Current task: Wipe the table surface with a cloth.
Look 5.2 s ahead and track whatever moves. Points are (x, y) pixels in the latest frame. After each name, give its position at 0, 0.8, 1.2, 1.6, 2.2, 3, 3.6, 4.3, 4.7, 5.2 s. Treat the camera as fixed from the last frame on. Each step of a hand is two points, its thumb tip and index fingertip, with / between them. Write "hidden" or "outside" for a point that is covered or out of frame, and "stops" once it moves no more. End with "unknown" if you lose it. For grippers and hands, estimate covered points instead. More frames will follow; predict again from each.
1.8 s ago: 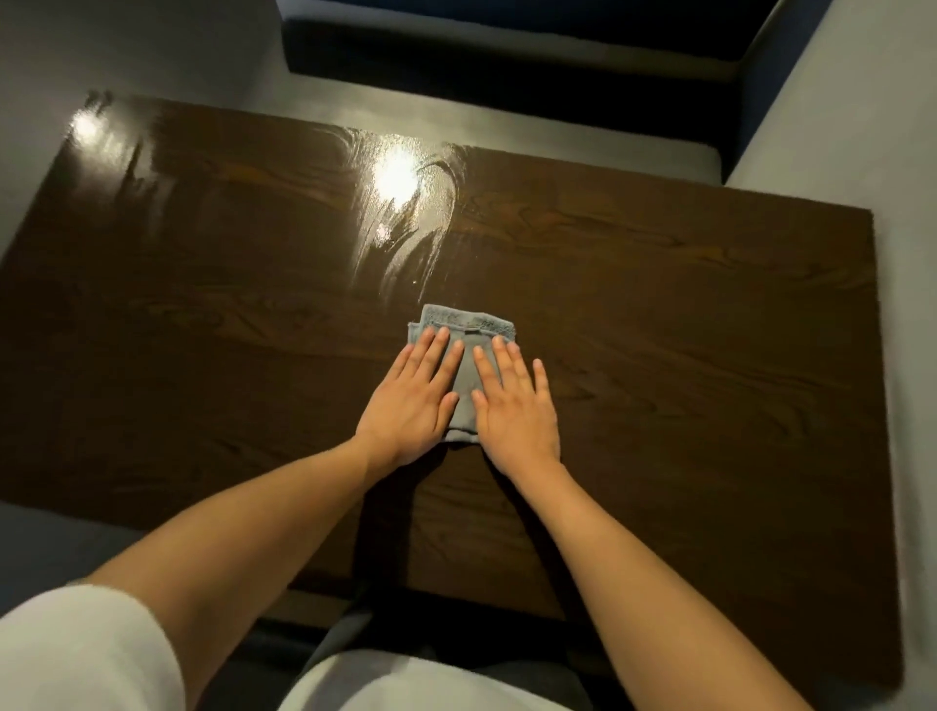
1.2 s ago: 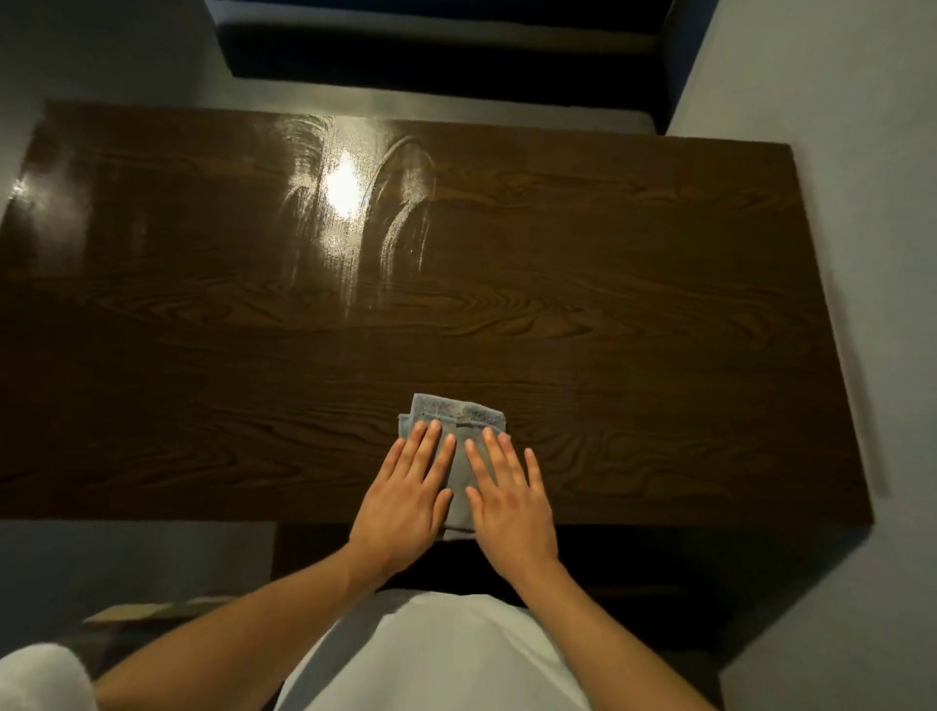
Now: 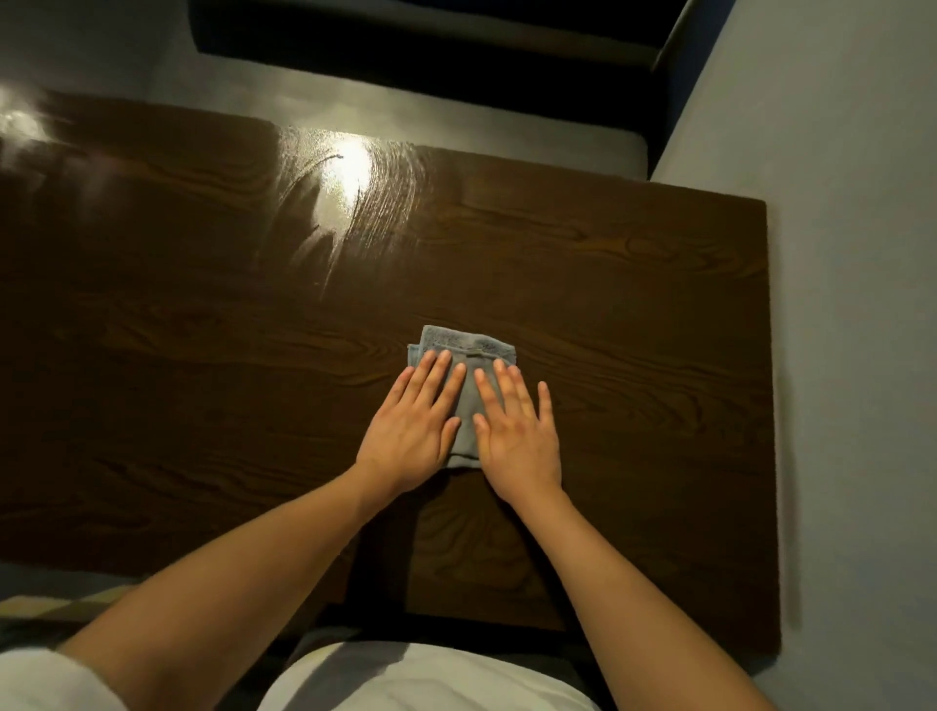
folded gray-blue cloth: (464, 393) (484, 191) (521, 190) (545, 230) (511, 388) (487, 557) (574, 518) (572, 359) (575, 266) (606, 201)
left hand: (456, 413)/(455, 364) (479, 200)/(476, 160) (515, 192)/(513, 153) (539, 245)/(537, 203) (503, 407)/(502, 357) (479, 588)/(481, 525) (570, 540)/(567, 481) (570, 379)/(561, 331) (570, 282)/(566, 239) (602, 208)/(601, 168)
right hand: (479, 414)/(484, 368) (500, 202)/(505, 165) (536, 195)/(542, 160) (557, 246)/(566, 210) (525, 408)/(532, 361) (503, 593)/(515, 537) (593, 542)/(598, 491) (586, 377)/(591, 332) (591, 282)/(594, 241) (622, 210)/(626, 174)

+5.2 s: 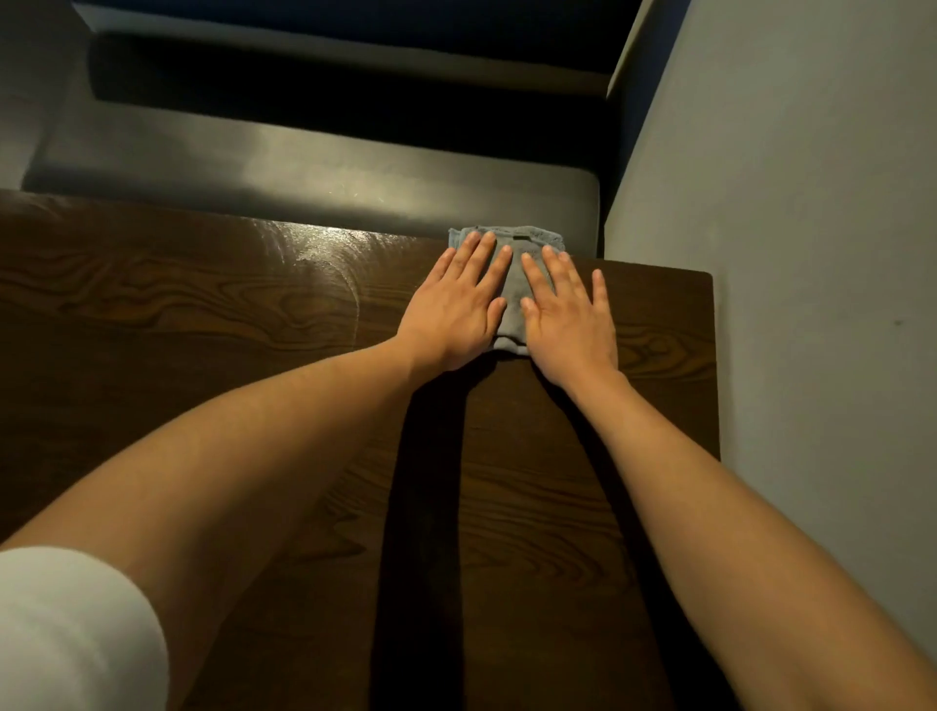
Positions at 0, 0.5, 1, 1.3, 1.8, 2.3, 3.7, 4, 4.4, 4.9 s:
folded gray-blue cloth: (508, 286) (578, 299) (530, 389) (504, 490) (482, 685) outside (639, 660) (605, 526) (577, 364) (598, 286)
left hand: (501, 296)/(501, 244) (570, 305)/(574, 255) (521, 412)/(520, 354) (496, 518)/(490, 450) outside/(470, 635) outside (634, 691)/(641, 609) (596, 546)/(596, 477) (571, 380)/(563, 325) (594, 278)/(586, 236)
right hand: (528, 297)/(533, 251) (593, 309)/(606, 265) (546, 409)/(556, 359) (523, 513)/(532, 454) outside/(513, 645) outside (660, 672)/(668, 618) (621, 528)/(629, 486) (595, 364)/(597, 333) (615, 269)/(622, 240)

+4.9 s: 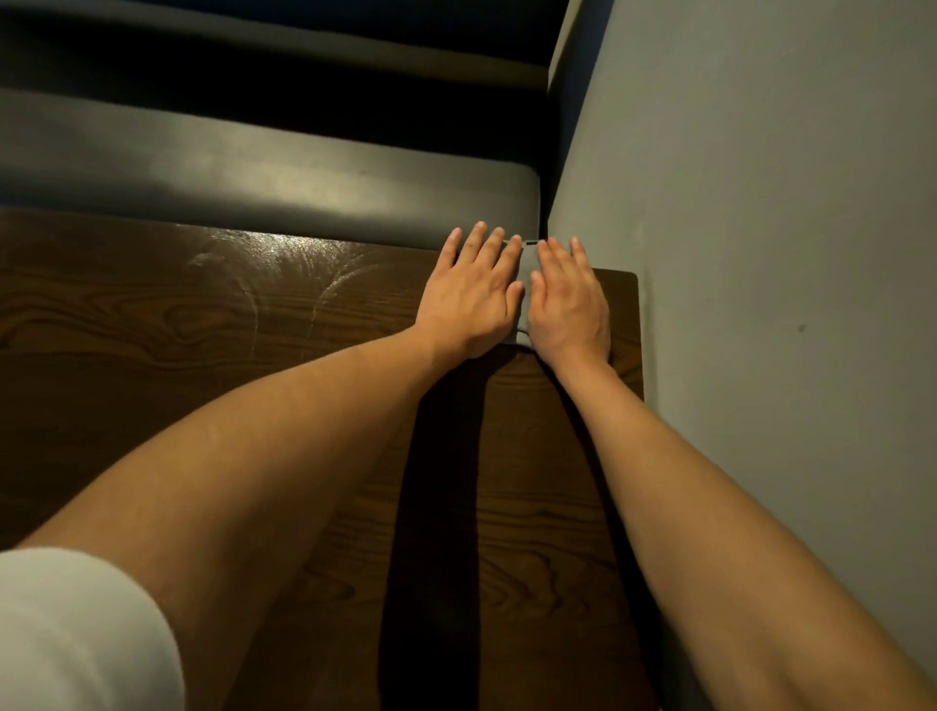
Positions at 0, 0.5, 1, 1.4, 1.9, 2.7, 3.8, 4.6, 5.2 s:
folded gray-blue cloth: (524, 287) (579, 304) (578, 398) (491, 471) (499, 466) (461, 334) outside (2, 402) (311, 480)
left hand: (517, 280)/(510, 235) (571, 303)/(576, 253) (565, 414)/(580, 357) (477, 489)/(495, 425) (485, 483)/(501, 420) (445, 351)/(448, 295) outside outside (285, 509)/(304, 439)
right hand: (540, 269)/(548, 239) (595, 303)/(615, 271) (588, 417)/(615, 382) (499, 491)/(531, 446) (517, 483)/(541, 440) (475, 340)/(486, 294) outside (17, 418)/(41, 354) (320, 497)/(354, 443)

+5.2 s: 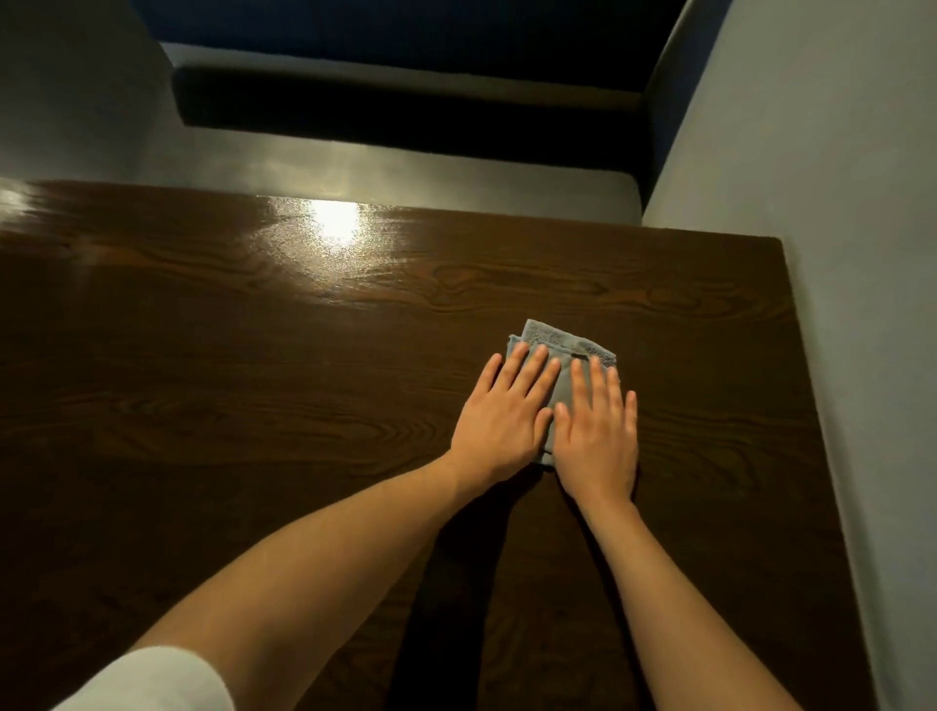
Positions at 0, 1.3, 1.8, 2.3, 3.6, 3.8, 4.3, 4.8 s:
folded gray-blue cloth: (556, 391) (89, 391) (168, 313) (131, 221) outside outside outside (107, 528)
left hand: (549, 408)/(550, 361) (71, 412)/(80, 362) (147, 331)/(164, 290) (105, 228)/(120, 192) outside outside outside (68, 556)/(101, 490)
right hand: (561, 407)/(582, 366) (82, 402)/(123, 355) (162, 324)/(199, 286) (134, 227)/(153, 188) (15, 315)/(33, 270) (3, 356)/(35, 314) outside (114, 553)/(149, 498)

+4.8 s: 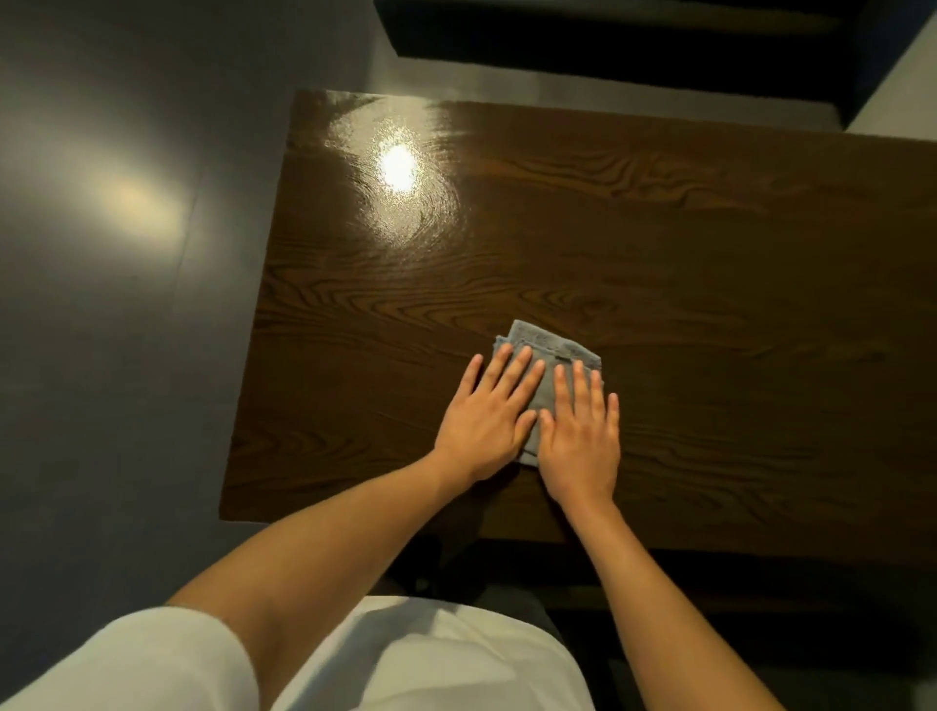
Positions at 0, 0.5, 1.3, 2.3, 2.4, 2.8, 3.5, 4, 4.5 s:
folded gray-blue cloth: (543, 393) (477, 451) (259, 426) (295, 209) (298, 185) (310, 122) (284, 233) (268, 441) (286, 519)
left hand: (531, 410)/(533, 363) (460, 468)/(469, 419) (237, 443)/(257, 397) (281, 211)/(292, 176) (285, 185)/(297, 152) (300, 119)/(313, 86) (274, 232)/(301, 199) (253, 448)/(293, 411) (274, 517)/(320, 511)
right hand: (547, 413)/(567, 371) (477, 472)/(505, 431) (254, 446)/(292, 406) (296, 216)/(320, 186) (299, 190)/(323, 162) (315, 126)/(338, 96) (278, 238)/(322, 230) (261, 457)/(309, 443) (279, 531)/(323, 536)

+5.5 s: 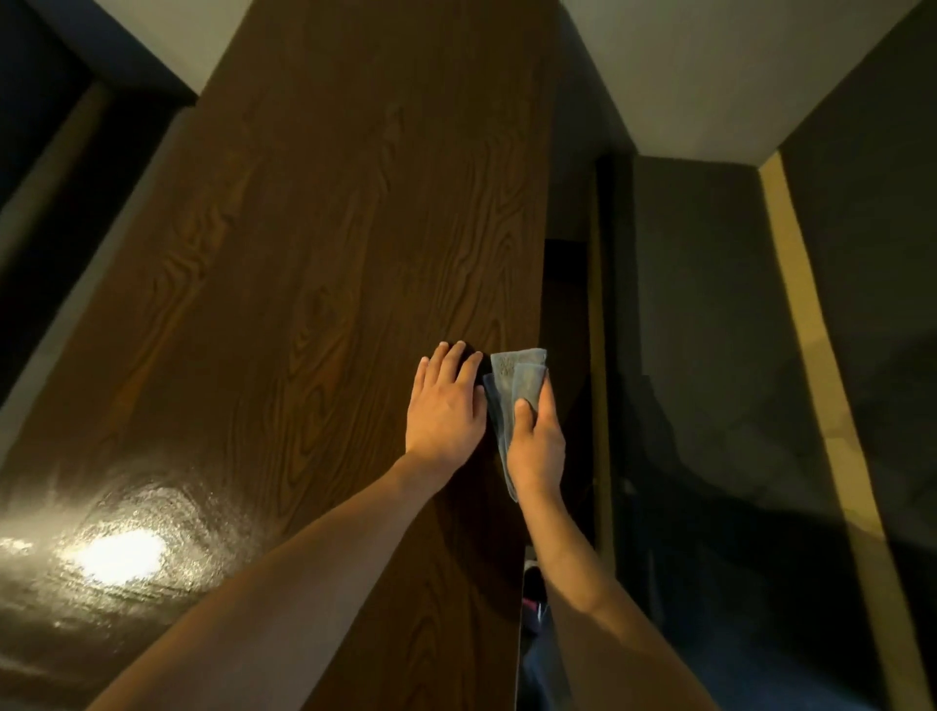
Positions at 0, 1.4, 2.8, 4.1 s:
folded gray-blue cloth: (517, 410) (531, 223) (502, 644) (205, 710)
left hand: (479, 378)/(474, 344) (505, 271)/(486, 249) (502, 620)/(502, 601) outside
right hand: (525, 396)/(549, 371) (536, 214)/(557, 194) (487, 676)/(516, 617) outside/(202, 660)

